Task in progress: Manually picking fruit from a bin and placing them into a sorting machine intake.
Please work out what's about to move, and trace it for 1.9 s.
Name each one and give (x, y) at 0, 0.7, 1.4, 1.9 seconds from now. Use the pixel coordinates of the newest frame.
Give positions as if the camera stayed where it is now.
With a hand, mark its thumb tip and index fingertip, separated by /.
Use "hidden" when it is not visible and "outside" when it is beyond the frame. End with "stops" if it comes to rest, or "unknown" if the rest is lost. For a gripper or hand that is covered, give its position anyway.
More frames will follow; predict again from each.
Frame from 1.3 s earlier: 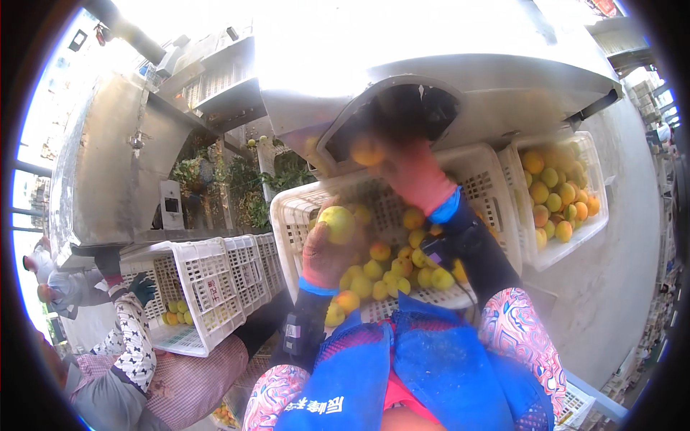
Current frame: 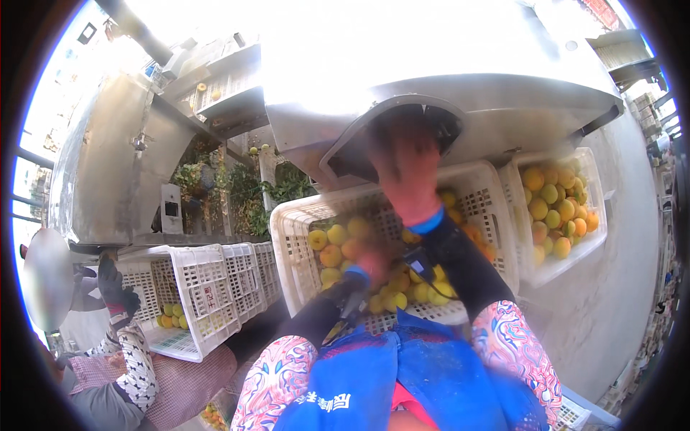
yellow-green apricot: hidden hidden (356, 223) (331, 227)
yellow-green apricot: hidden hidden (387, 221) (371, 219)
yellow-orange apricot: hidden hidden (375, 254) (355, 261)
left hand: (392, 270)/(391, 253) (411, 264)/(411, 252) (347, 230)/(375, 215) (312, 250)/(347, 213)
right hand: (372, 152)/(376, 127) (394, 234)/(401, 226) (391, 223)/(388, 195) (367, 248)/(382, 190)

